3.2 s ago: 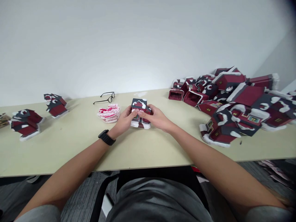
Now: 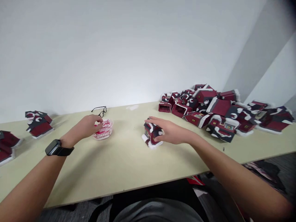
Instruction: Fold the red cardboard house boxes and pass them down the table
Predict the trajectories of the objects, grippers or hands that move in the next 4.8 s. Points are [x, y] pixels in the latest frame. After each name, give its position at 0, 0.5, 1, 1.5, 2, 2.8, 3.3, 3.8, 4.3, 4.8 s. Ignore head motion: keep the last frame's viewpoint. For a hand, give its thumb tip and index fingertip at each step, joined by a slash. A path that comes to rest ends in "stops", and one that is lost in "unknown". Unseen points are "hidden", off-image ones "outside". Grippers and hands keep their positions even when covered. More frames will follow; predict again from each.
red cardboard house box: [152, 134] [142, 133] [140, 135] [141, 135] [141, 136] [144, 135] [146, 137] stops
small red and white lettering decoration: [98, 123] [131, 127] [134, 130] [135, 131] [135, 130] [138, 128] [139, 129] stops
left hand: [104, 124]/[103, 125] [133, 128]/[133, 128] [134, 131]/[135, 130] [130, 134]/[139, 129] [130, 134]/[138, 128] [126, 132]/[139, 125] [127, 134]/[140, 128] [128, 135]/[141, 128] [128, 136]/[142, 129] [132, 136]/[142, 128]
right hand: [156, 139]/[145, 121] [141, 144]/[136, 117] [138, 132]/[135, 127] [140, 130]/[135, 128] [141, 128]/[134, 130] [144, 122]/[139, 128] stops

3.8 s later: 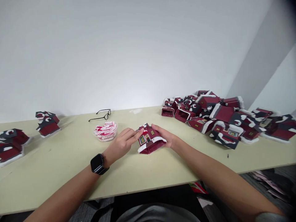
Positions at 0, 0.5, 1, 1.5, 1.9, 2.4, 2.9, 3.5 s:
left hand: [133, 137]/[145, 130] [133, 138]/[147, 132] [137, 138]/[147, 130] [135, 139]/[148, 133] [138, 139]/[146, 133] [140, 137]/[145, 133] [135, 137]/[145, 133] [133, 137]/[144, 131]
right hand: [147, 124]/[143, 131] [148, 123]/[141, 131] [148, 123]/[142, 131] [147, 125]/[140, 133] [147, 128]/[140, 133] [146, 129]/[140, 132] [146, 131]/[139, 132] [143, 131]/[141, 130]

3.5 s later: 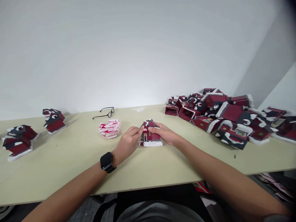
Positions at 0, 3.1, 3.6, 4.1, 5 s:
red cardboard house box: [205, 124] [208, 124] [200, 123] [197, 119] [191, 113]
left hand: [136, 135]/[147, 129] [118, 120]/[117, 116] [119, 125]/[118, 128] [118, 123]/[116, 127] [116, 119]/[114, 124]
right hand: [146, 129]/[144, 128] [192, 117]/[194, 113] [184, 117]/[183, 114] unknown

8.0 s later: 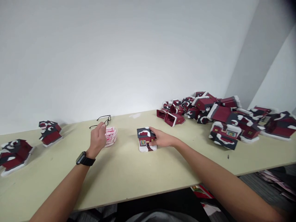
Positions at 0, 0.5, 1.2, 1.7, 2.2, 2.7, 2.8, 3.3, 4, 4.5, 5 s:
small red and white lettering decoration: [105, 126] [134, 137] [131, 139] [133, 137] [136, 141] [134, 143] [135, 143] [135, 141] [140, 142] stops
left hand: [104, 126]/[103, 133] [134, 139]/[136, 137] [133, 140]/[135, 138] [134, 139]/[135, 138] [138, 143]/[138, 143] [138, 139]/[136, 142] [138, 139]/[136, 140] [139, 143]/[136, 141] [139, 140]/[138, 143] [136, 143]/[142, 140] [134, 143]/[142, 141]
right hand: [150, 145]/[146, 135] [147, 144]/[145, 131] [145, 143]/[144, 126] [144, 142]/[143, 127] [144, 141]/[144, 130] [145, 140]/[145, 130] [144, 141]/[146, 130] [144, 140]/[146, 131] [140, 146]/[139, 134] stops

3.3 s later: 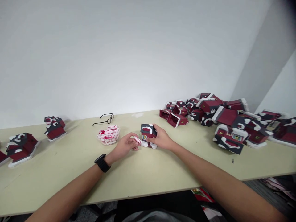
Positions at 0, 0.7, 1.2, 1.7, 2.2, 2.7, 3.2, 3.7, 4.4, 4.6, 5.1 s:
red cardboard house box: [148, 136] [145, 140] [146, 140] [146, 141] [148, 142] stops
small red and white lettering decoration: [137, 140] [142, 141] [144, 141] [142, 140] [144, 140] [146, 140] stops
left hand: [141, 142]/[138, 140] [141, 140]/[140, 142] [138, 142]/[144, 140] [136, 142]/[145, 140] [133, 143]/[146, 140] [135, 145]/[146, 142] [136, 145]/[146, 143] [136, 146]/[147, 143] [136, 144]/[148, 143] [138, 145]/[147, 144] [141, 148]/[147, 145]
right hand: [146, 140]/[149, 130] [142, 145]/[142, 133] [143, 144]/[141, 134] [143, 145]/[141, 134] [146, 146]/[142, 136] stops

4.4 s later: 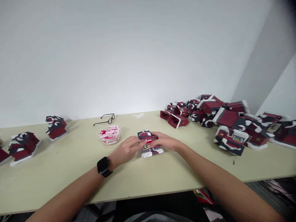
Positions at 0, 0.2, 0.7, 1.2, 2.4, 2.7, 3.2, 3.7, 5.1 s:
left hand: [138, 144]/[149, 143] [139, 145]/[148, 144] [142, 148]/[149, 145] [141, 148]/[150, 145] [145, 151]/[148, 149] [144, 148]/[148, 145] [142, 144]/[148, 140] [135, 143]/[148, 140] [139, 143]/[148, 140]

